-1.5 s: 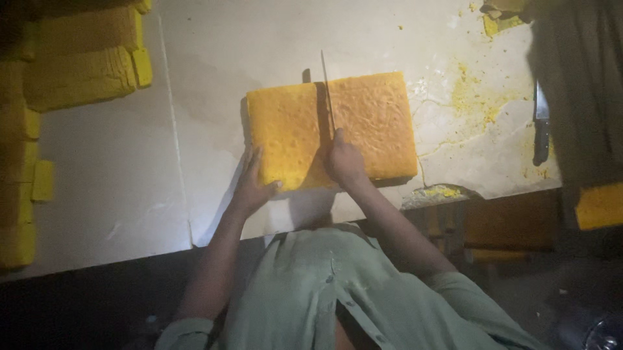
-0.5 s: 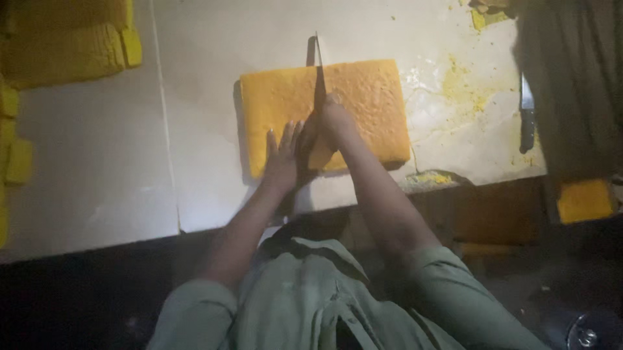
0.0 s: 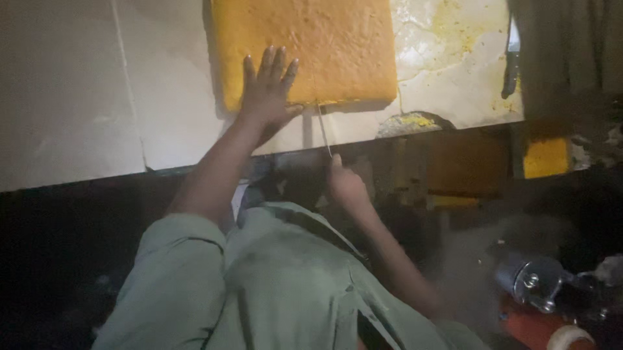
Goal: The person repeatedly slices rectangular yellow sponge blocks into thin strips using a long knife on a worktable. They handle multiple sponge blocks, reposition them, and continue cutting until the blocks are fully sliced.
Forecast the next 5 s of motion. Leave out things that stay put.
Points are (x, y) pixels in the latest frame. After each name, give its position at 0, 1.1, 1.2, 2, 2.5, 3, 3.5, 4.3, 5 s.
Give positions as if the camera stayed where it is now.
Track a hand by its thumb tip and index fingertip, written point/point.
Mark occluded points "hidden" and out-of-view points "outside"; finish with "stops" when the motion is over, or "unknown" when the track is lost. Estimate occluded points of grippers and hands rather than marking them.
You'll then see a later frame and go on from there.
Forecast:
long knife: (325, 136) outside outside (279, 107) (344, 6) outside (353, 60) (353, 112) (354, 149)
large yellow sponge slab: (304, 47) (304, 47) (304, 47) (304, 47) (304, 47) (304, 47) (304, 47) (315, 47) (471, 31)
left hand: (302, 110)/(295, 59) (252, 121)/(241, 76) (258, 121)/(241, 73) (258, 116)/(236, 65) (255, 126)/(242, 71) (327, 111)/(329, 68) (344, 102)/(339, 58) (260, 59)/(245, 18) (276, 48)/(266, 23)
right hand: (332, 169)/(336, 158) (268, 50)/(274, 36) (265, 44)/(271, 35) (288, 164)/(297, 140) (347, 67)/(353, 58) (346, 45)/(353, 40) (349, 91)/(358, 71) (368, 227)/(379, 227) (398, 158)/(395, 150)

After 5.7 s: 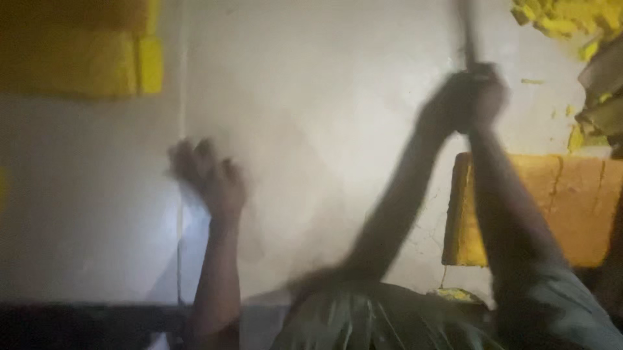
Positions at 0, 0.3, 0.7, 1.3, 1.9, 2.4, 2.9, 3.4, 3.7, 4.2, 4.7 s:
long knife: (468, 34) (581, 237) (513, 232) (401, 251) (392, 268) (392, 249) (392, 274) (368, 202) (377, 176) (359, 273) (383, 237)
narrow yellow sponge block: hidden hidden (456, 236) (332, 272) (330, 281) (324, 272) (325, 261) (338, 215) (338, 207) (341, 214) (344, 204)
thin yellow sponge offcut: hidden hidden hidden hidden hidden (389, 263) (374, 236) hidden hidden hidden hidden
left hand: (234, 161)/(209, 141) (447, 123)/(456, 95) (449, 208)/(470, 171) (374, 290)/(377, 246) (383, 277)/(388, 249) (375, 276)/(382, 257) (373, 267)/(381, 243) (328, 253)/(331, 225) (320, 254)/(336, 236) (338, 259)/(339, 230) (346, 259)/(357, 248)
right hand: (473, 70)/(475, 65) (523, 254)/(532, 259) (459, 275)/(470, 265) (394, 307)/(405, 294) (379, 328)/(393, 306) (373, 307)/(387, 297) (379, 321)/(392, 313) (365, 256)/(372, 241) (364, 218)/(375, 200) (358, 320)/(362, 304) (368, 293)/(376, 287)

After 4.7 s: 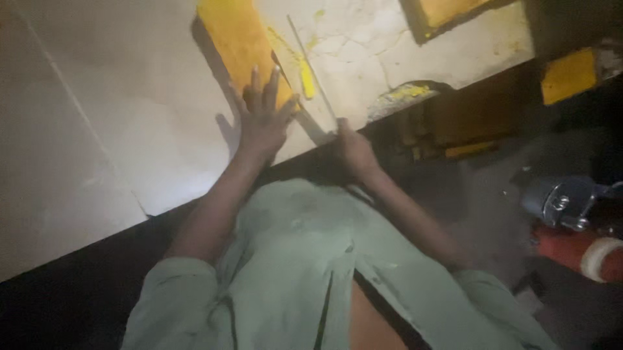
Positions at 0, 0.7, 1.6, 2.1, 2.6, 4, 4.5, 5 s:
long knife: (316, 78) outside (333, 103) (349, 129) (319, 82) (329, 120) (330, 126) (297, 80)
narrow yellow sponge block: (246, 51) outside (275, 124) (276, 126) (278, 122) stops
left hand: (287, 112)/(290, 94) outside (325, 107)/(308, 76) (328, 102)/(312, 75) (323, 96)/(304, 65) (313, 104)/(296, 75) (309, 106)/(293, 76) (304, 104)/(287, 71)
right hand: (334, 142)/(341, 134) outside (354, 161)/(360, 142) (363, 163)/(363, 156) (343, 147)/(348, 116) (356, 181)/(355, 148) (345, 189)/(347, 152) (317, 153)/(328, 122)

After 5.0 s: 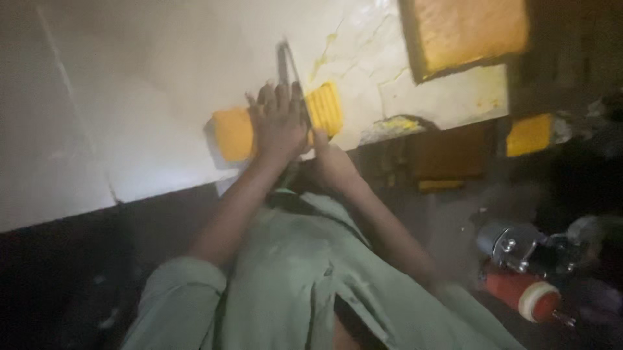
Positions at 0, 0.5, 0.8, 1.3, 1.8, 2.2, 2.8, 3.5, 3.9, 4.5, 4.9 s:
long knife: (302, 92) (296, 80) (316, 146) (313, 148) (294, 121) (287, 95) (278, 85) (273, 99) (275, 90) (270, 93) (282, 136)
left hand: (303, 116)/(292, 81) (301, 115)/(288, 81) (298, 121)/(285, 90) (293, 120)/(281, 88) (291, 119)/(275, 86) (285, 116)/(272, 82) (281, 117)/(267, 82) (277, 120)/(262, 88) (274, 118)/(258, 85) (270, 117)/(253, 85) (270, 125)/(252, 92)
right hand: (309, 165)/(323, 138) (304, 152)/(316, 136) (328, 197)/(328, 176) (315, 213)/(322, 173) (306, 181)/(315, 159) (296, 141)/(300, 137) (290, 162)/(301, 140) (288, 178)/(299, 146) (291, 162)/(298, 139) (285, 167)/(294, 140) (303, 198)/(305, 172)

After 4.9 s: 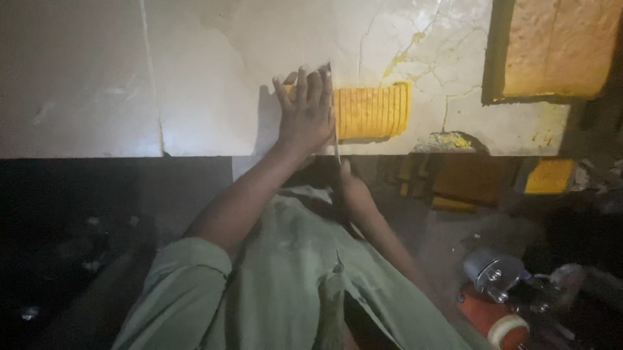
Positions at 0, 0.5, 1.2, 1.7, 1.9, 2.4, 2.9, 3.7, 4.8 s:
long knife: (334, 124) (336, 140) (324, 110) (324, 137) (319, 91) (319, 118) (318, 144) (305, 86) (307, 144)
left hand: (331, 111)/(324, 74) (325, 109)/(320, 74) (320, 106)/(314, 68) (312, 101)/(308, 67) (315, 99)/(309, 62) (312, 106)/(307, 69) (307, 107)/(304, 70) (300, 104)/(297, 67) (295, 109)/(289, 72)
right hand: (341, 191)/(348, 165) (337, 202)/(347, 173) (325, 181)/(338, 149) (323, 192)/(331, 170) (320, 162)/(331, 143) (328, 177)/(330, 161) (300, 206)/(317, 172) (297, 150)/(308, 137) (295, 213)/(312, 179)

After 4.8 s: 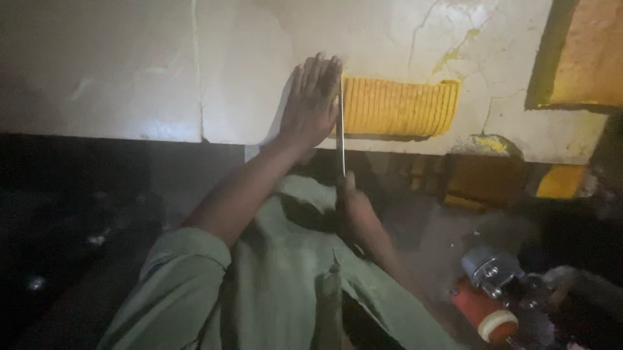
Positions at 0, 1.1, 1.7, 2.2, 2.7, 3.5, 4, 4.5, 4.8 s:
long knife: (342, 136) outside outside (461, 134) (553, 145) (497, 63) (429, 126) (435, 87) (413, 139)
narrow yellow sponge block: (391, 107) (194, 8) outside stops
narrow yellow sponge block: hidden hidden hidden hidden (561, 38) (399, 105) (382, 111) (368, 119) (371, 117)
left hand: (336, 100)/(335, 60) (150, 49)/outside outside (391, 164)/(400, 128) (520, 30)/outside (366, 76)/(353, 39) (418, 145)/(438, 84) (425, 123)/(432, 85) (421, 124)/(427, 88)
right hand: (325, 207)/(343, 173) (280, 33)/(281, 19) (298, 23)/(299, 8) (446, 197)/(456, 183) (518, 178)/(517, 174) (474, 129)/(472, 119) (415, 193)/(429, 169) (414, 160)/(430, 142) (406, 202)/(413, 181)

